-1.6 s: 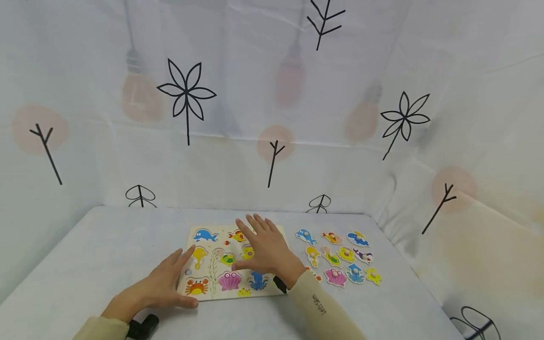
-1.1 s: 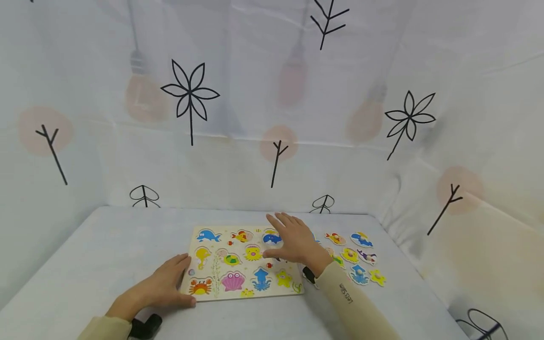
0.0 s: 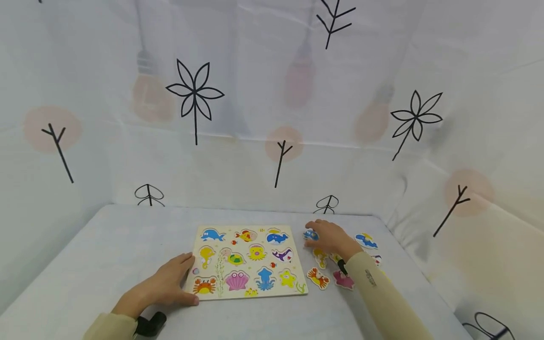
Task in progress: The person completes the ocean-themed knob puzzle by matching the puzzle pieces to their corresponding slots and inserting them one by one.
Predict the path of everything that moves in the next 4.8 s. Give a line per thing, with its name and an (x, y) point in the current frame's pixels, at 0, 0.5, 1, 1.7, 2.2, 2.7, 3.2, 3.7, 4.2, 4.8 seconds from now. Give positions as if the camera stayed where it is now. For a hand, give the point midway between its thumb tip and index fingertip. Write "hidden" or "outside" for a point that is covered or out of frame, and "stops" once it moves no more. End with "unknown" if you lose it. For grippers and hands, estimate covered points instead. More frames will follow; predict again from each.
light blue dolphin puzzle piece: (311, 235) (311, 235) (311, 236) (305, 229) (279, 229) (246, 231) (225, 235) (213, 235) stops
right hand: (313, 238) (317, 239) (318, 237) (310, 229) (284, 228) (253, 231) (230, 234) (220, 235) (216, 235) (214, 234)

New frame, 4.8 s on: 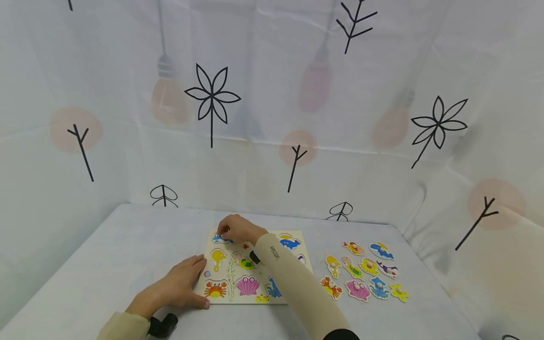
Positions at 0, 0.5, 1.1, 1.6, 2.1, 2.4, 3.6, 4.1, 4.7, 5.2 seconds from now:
red and yellow fish puzzle piece: (354, 248) (354, 248) (354, 248) (354, 248) (354, 248) (354, 248) (353, 246) (352, 246) (328, 243) (296, 244)
right hand: (226, 237) (232, 238) (264, 240) (305, 241) (340, 246) (358, 247) (360, 249) (361, 249) (336, 244) (303, 244)

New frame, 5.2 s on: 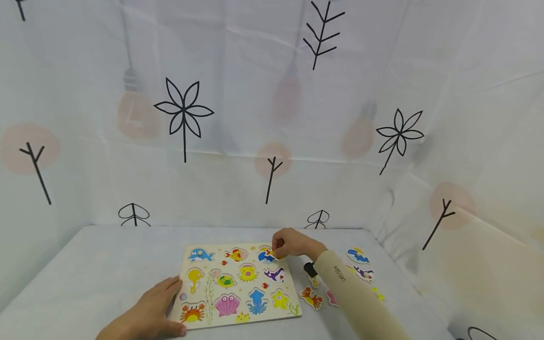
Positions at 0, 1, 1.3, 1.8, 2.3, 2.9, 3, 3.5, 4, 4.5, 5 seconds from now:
red and yellow fish puzzle piece: (275, 254) (241, 255) (235, 254) stops
right hand: (282, 254) (249, 254) (243, 254) (240, 255) (240, 255) (253, 252) (260, 252) (298, 256) (333, 252) (351, 250) (358, 253)

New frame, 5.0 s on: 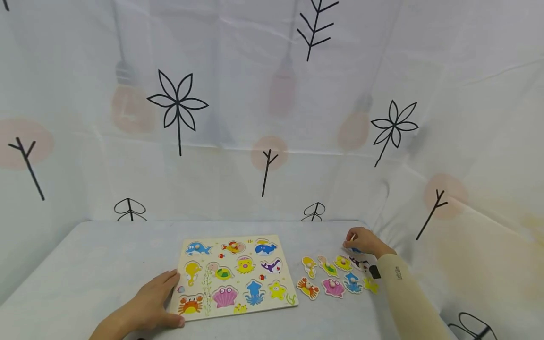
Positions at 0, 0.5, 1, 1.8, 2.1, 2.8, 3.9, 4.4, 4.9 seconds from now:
dark blue whale puzzle piece: (354, 246) (353, 245) (354, 245) (338, 239) (325, 238) (292, 240) (264, 248) stops
right hand: (354, 245) (359, 247) (361, 247) (345, 240) (333, 239) (299, 239) (269, 249) stops

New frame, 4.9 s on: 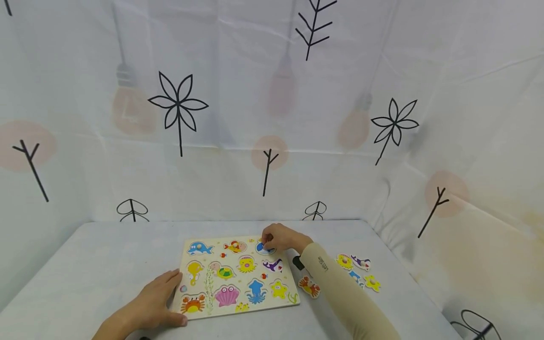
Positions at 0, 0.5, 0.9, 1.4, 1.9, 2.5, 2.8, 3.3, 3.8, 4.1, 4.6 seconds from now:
yellow seahorse puzzle piece: (310, 264) (310, 264) (310, 264) (310, 264) (310, 264) (310, 265) (311, 264) (311, 265) (301, 261) (286, 260) (259, 264)
right hand: (271, 248) (271, 248) (277, 246) (291, 257) (314, 261) (315, 268) (316, 268) (316, 268) (308, 262) (292, 262) (264, 265)

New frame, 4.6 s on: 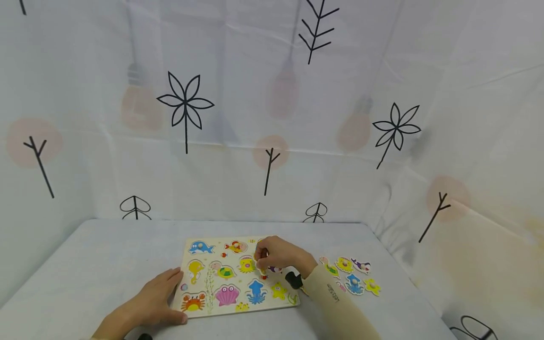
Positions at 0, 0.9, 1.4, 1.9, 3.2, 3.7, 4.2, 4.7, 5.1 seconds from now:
yellow seahorse puzzle piece: (259, 263) (208, 254) (189, 259) stops
left hand: (193, 297) (188, 278) (183, 283) unknown
right hand: (265, 265) (213, 256) (194, 261) (191, 263) (199, 261) (252, 265) (297, 272) (325, 274) (327, 275)

